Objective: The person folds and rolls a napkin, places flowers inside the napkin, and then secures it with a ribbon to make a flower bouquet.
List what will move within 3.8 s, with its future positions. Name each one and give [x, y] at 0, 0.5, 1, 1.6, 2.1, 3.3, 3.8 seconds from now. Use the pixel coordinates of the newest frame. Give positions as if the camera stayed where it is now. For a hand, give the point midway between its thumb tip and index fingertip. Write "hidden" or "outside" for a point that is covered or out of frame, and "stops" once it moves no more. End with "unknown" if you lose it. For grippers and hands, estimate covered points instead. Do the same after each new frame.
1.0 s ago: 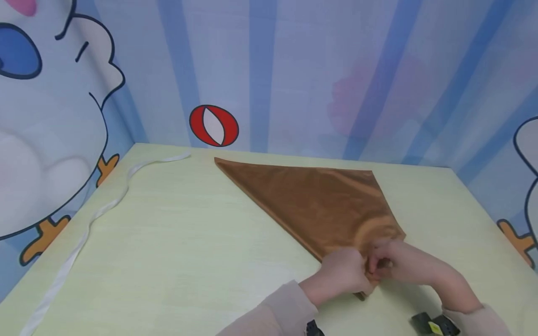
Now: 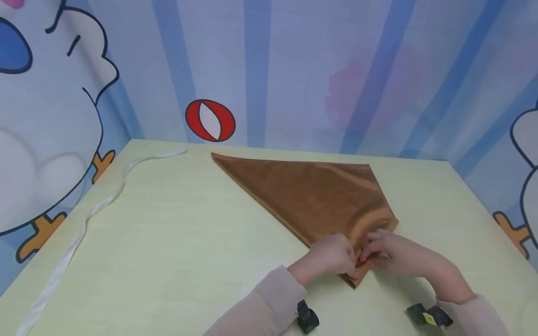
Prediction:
left hand: [346, 267] [345, 265] [341, 260] [339, 257] [342, 263] [336, 258] [342, 264]

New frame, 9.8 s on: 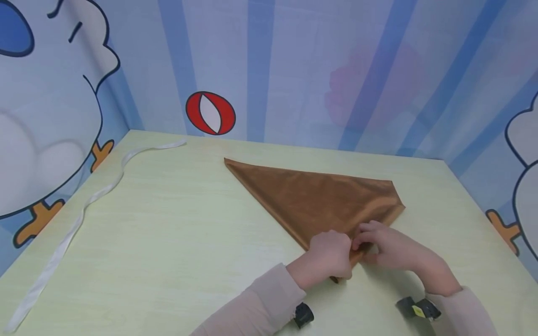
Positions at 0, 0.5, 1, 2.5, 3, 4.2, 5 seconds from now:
brown satin napkin: [325, 205] [324, 205] [322, 206] [314, 204] stops
left hand: [336, 259] [330, 256] [325, 254] [302, 251] [304, 251] [297, 244] [298, 243]
right hand: [350, 248] [346, 246] [340, 243] [334, 247] [330, 242] [331, 240] [329, 235]

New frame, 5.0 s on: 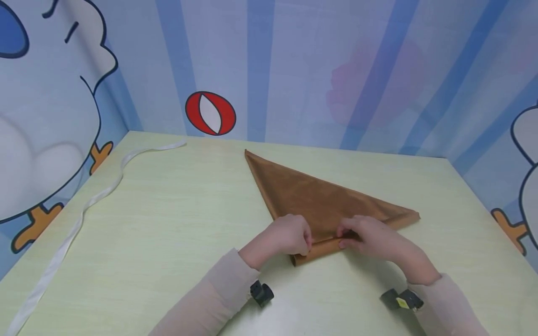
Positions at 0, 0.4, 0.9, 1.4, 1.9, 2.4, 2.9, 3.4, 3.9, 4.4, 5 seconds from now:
brown satin napkin: [316, 204] [316, 205] [315, 205] [315, 209] [315, 210] [313, 210] [313, 211] [311, 218] stops

